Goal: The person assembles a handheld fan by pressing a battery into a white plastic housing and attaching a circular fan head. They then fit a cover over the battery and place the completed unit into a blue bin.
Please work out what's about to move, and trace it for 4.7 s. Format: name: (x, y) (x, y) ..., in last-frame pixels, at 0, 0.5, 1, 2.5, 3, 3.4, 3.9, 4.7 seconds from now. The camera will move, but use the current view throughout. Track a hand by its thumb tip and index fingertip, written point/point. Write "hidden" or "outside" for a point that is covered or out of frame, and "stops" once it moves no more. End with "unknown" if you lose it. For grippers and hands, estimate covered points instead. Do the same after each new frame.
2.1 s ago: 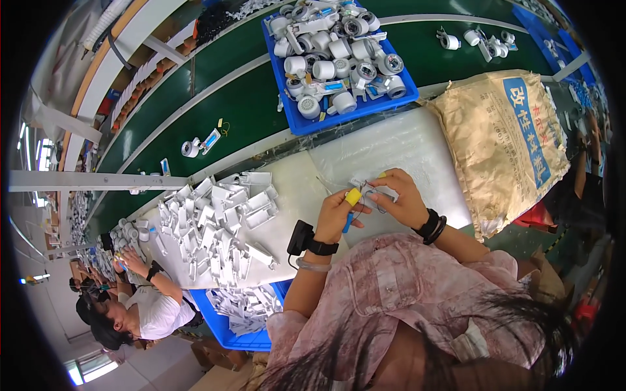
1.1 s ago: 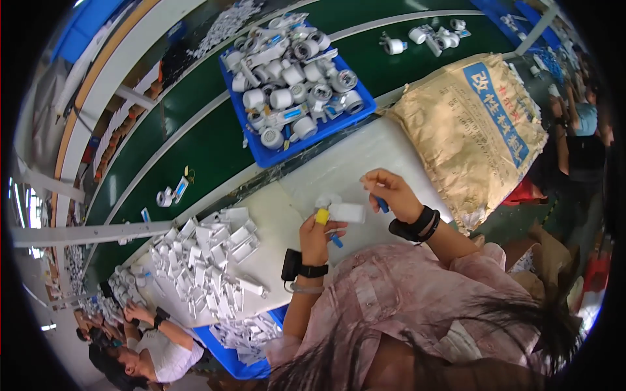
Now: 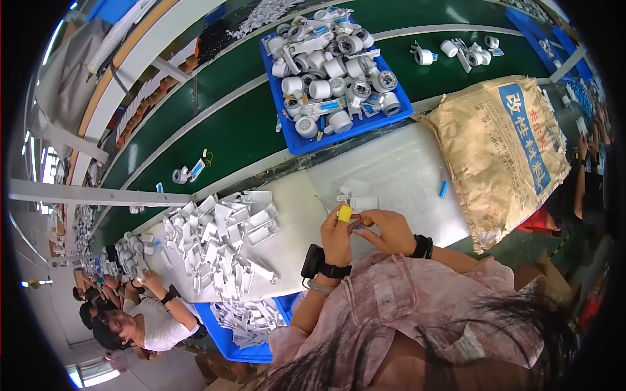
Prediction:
white handheld fan assembly with wired head and battery: (354, 205) (353, 209) (360, 214) (368, 213) (379, 216) (383, 224) stops
left hand: (344, 210)/(350, 205) (344, 213)/(346, 204) (353, 219)/(357, 207) (352, 219)/(369, 223) (377, 241)/(383, 231) (384, 253)/(389, 241) stops
right hand: (362, 232)/(363, 221) (370, 218)/(368, 207) (363, 225)/(364, 206) (389, 191)/(374, 173) (391, 184)/(369, 177) (389, 196)/(369, 189) (397, 179)/(370, 198) (393, 181)/(370, 198)

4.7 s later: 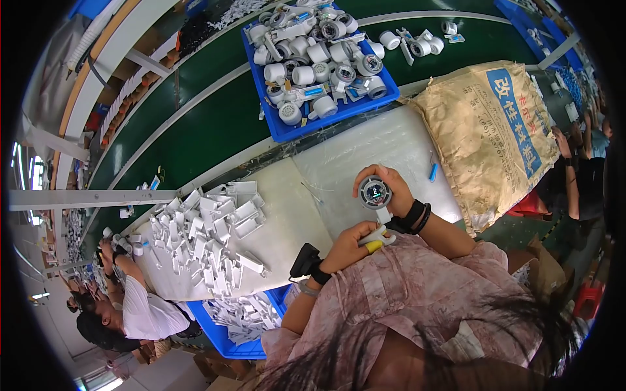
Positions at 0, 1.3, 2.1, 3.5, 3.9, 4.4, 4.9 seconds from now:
white handheld fan assembly with wired head and battery: (377, 210) (347, 204) (298, 187) (328, 168) (331, 170) (306, 177) (227, 144)
white handheld fan assembly with wired head and battery: (395, 43) (395, 43) (395, 43) (395, 43) (395, 43) (395, 43) (380, 36)
left hand: (379, 244)/(383, 230) (333, 204)/(350, 203) (298, 183)/(318, 188) (325, 204)/(325, 197) (325, 204)/(325, 197) (300, 182)/(304, 181) (220, 153)/(218, 154)
right hand: (384, 163)/(360, 182) (375, 174)/(364, 172) (360, 173)/(347, 180) (350, 194)/(349, 152) unknown

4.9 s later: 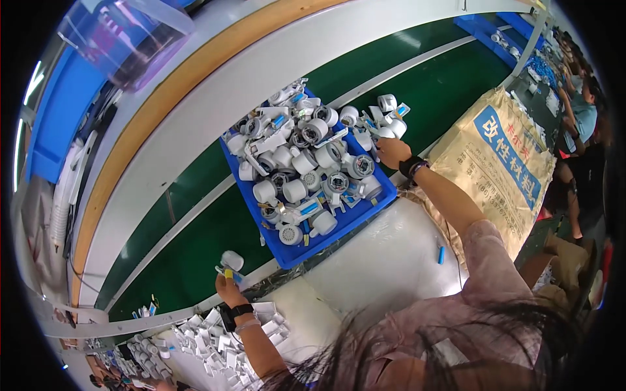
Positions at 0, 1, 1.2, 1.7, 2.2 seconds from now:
white handheld fan assembly with wired head and battery: (233, 268) (218, 295) stops
white handheld fan assembly with wired head and battery: (360, 121) (404, 296) (395, 328) (378, 334) (379, 341)
left hand: (228, 273)/(225, 272) (395, 275)/(390, 255) (387, 296)/(392, 281) (345, 311)/(353, 293) (370, 315)/(375, 303)
right hand: (378, 151)/(381, 148) (397, 303)/(402, 298) (411, 277)/(405, 279) (394, 299)/(387, 312) (387, 309)/(379, 314)

